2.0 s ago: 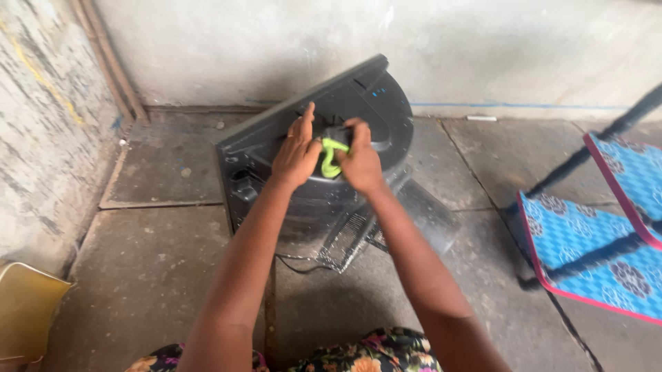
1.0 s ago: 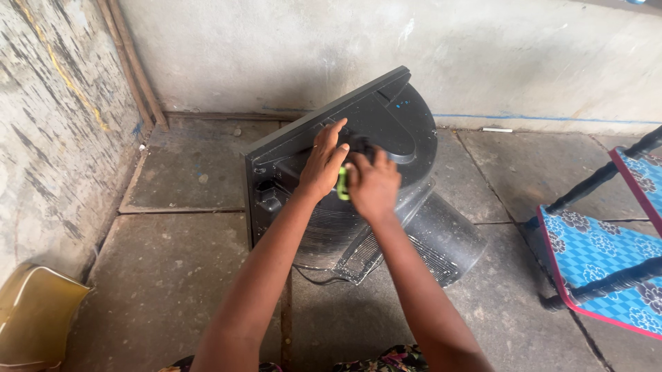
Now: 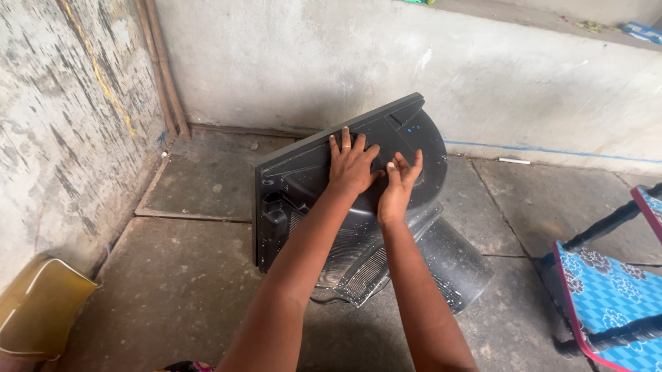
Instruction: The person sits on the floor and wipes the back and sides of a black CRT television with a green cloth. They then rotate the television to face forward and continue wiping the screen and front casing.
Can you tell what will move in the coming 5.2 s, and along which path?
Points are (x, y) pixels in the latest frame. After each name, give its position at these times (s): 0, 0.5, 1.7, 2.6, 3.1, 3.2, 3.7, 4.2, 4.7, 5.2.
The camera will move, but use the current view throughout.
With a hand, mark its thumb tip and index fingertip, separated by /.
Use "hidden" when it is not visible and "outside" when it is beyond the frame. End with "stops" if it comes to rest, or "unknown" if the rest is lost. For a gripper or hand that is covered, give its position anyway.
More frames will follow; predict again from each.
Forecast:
green and dark gray cloth: (354, 150) (346, 155) (363, 149) (285, 190) (306, 208) (311, 210) (318, 211) (306, 205) (347, 224) (400, 240)
left hand: (381, 174)/(376, 148) (363, 171)/(359, 148) (382, 160)/(380, 138) (297, 212)/(299, 182) (325, 211)/(309, 195) (332, 215)/(317, 199) (328, 228)/(342, 211) (327, 221)/(314, 201) (358, 246)/(370, 235) (382, 224)/(396, 210)
right hand: (392, 166)/(419, 150) (385, 163)/(405, 146) (394, 160)/(405, 149) (391, 158)/(397, 149) (388, 156)/(391, 150) (389, 155)/(390, 149) (389, 155)/(389, 154) (390, 156)/(388, 155) (358, 195)/(359, 177) (390, 250)/(418, 217)

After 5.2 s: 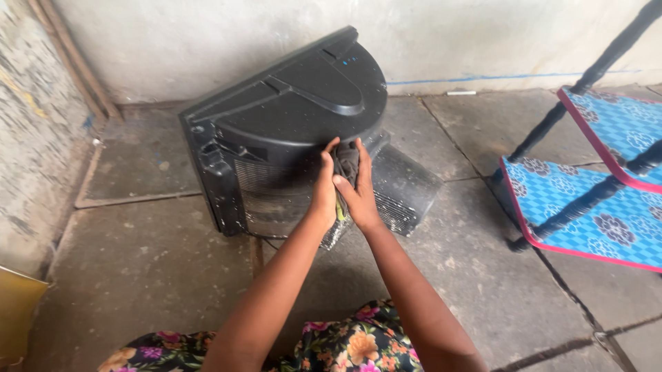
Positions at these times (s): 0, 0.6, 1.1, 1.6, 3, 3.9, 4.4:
green and dark gray cloth: (345, 167) (401, 192) (385, 151) (408, 159) (424, 204) (420, 204) (424, 189)
left hand: (325, 154)/(339, 142) (304, 133)/(304, 111) (328, 137)/(325, 111) (332, 147)/(320, 112) (327, 145)/(312, 112) stops
right hand: (336, 177)/(359, 141) (388, 199)/(392, 172) (380, 150)/(394, 134) (397, 156)/(391, 153) (423, 203)/(430, 202) (419, 203)/(429, 199) (421, 192)/(442, 178)

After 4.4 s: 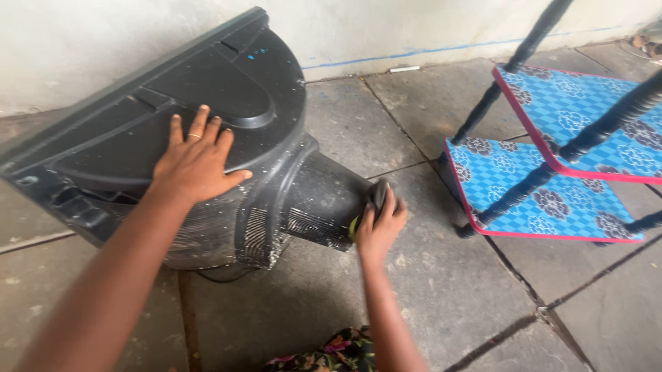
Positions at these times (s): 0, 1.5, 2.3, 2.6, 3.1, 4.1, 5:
black CRT television: (191, 150) (191, 150) (191, 150) (191, 150) (191, 150) (191, 150) (230, 161)
green and dark gray cloth: (373, 203) (358, 228) (349, 226) (352, 224) (326, 154) (373, 186) (388, 190)
left hand: (251, 174)/(226, 131) (259, 170)/(237, 127) (263, 170)/(241, 127) (264, 172)/(242, 125) (264, 173)/(243, 129) (168, 137)/(145, 114) (106, 181)/(70, 181)
right hand: (371, 206)/(391, 188) (359, 251)/(330, 250) (366, 250)/(328, 251) (359, 251)/(328, 247) (323, 161)/(326, 135) (360, 196)/(376, 170) (378, 204)/(397, 183)

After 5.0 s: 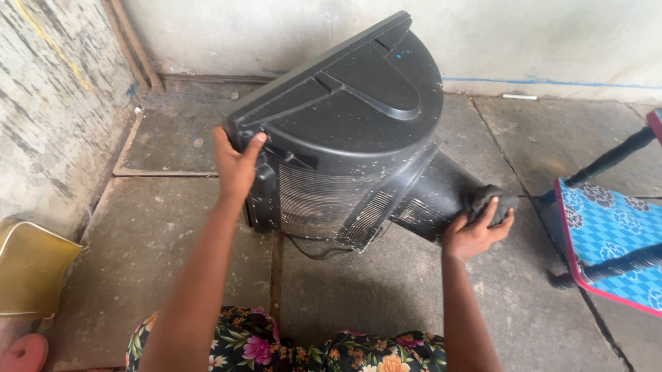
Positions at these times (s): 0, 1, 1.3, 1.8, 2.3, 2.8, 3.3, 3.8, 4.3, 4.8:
black CRT television: (352, 143) (400, 139) (395, 145) (395, 147) (395, 147) (395, 147) (395, 147) (395, 147) (395, 147) (398, 156)
green and dark gray cloth: (486, 205) (522, 150) (511, 142) (378, 157) (360, 73) (355, 80) (356, 191) (353, 130) (363, 133) (362, 138)
left hand: (264, 135)/(239, 130) (364, 210)/(332, 200) (373, 227)/(341, 207) (371, 221)/(341, 189) (372, 222)/(345, 189) (369, 222)/(342, 188) (369, 222)/(336, 183) (354, 213)/(335, 168) (349, 93)/(343, 80) (369, 82)/(379, 78)
right hand: (471, 216)/(499, 200) (510, 162)/(521, 145) (506, 149)/(519, 127) (390, 188)/(373, 149) (357, 89)/(352, 62) (357, 99)/(350, 68) (366, 213)/(344, 183) (350, 151)/(341, 116) (357, 173)/(355, 121) (345, 166)/(336, 132)

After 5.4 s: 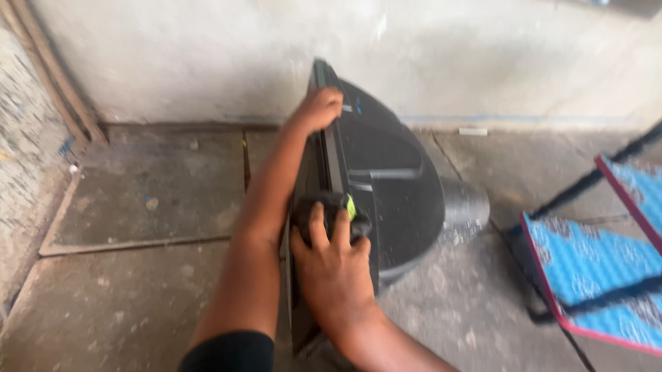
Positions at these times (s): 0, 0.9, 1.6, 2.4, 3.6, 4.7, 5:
black CRT television: (367, 202) (370, 210) (386, 212) (377, 218) (381, 221) (391, 230) (391, 230)
green and dark gray cloth: (329, 216) (380, 245) (463, 268) (528, 246) (471, 167) (378, 173) (481, 181)
left hand: (338, 106)/(334, 113) (362, 125)/(351, 131) (320, 89)/(320, 86) (274, 97)/(270, 104) (259, 151)/(249, 156) (262, 140)/(250, 142) (258, 138)/(249, 146)
right hand: (311, 260)/(300, 226) (400, 289)/(350, 254) (477, 314)/(452, 265) (521, 270)/(539, 248) (473, 188)/(482, 165) (365, 200)/(380, 157) (466, 203)/(487, 172)

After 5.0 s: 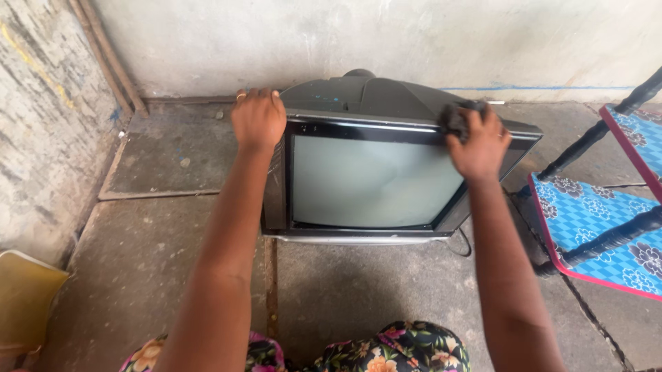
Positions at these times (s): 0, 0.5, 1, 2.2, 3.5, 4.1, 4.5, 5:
green and dark gray cloth: (461, 119) (495, 120) (348, 103) (294, 115) (301, 154) (294, 199) (306, 155) (297, 203)
left hand: (273, 92)/(267, 101) (276, 100)/(271, 100) (277, 79)/(270, 79) (312, 125)/(313, 93) (316, 156)/(318, 140) (306, 207)/(310, 194) (319, 158)/(323, 143) (310, 208)/(310, 192)
right hand: (450, 139)/(466, 110) (485, 138)/(499, 112) (336, 128)/(348, 88) (435, 128)/(447, 115) (426, 121)/(443, 110) stops

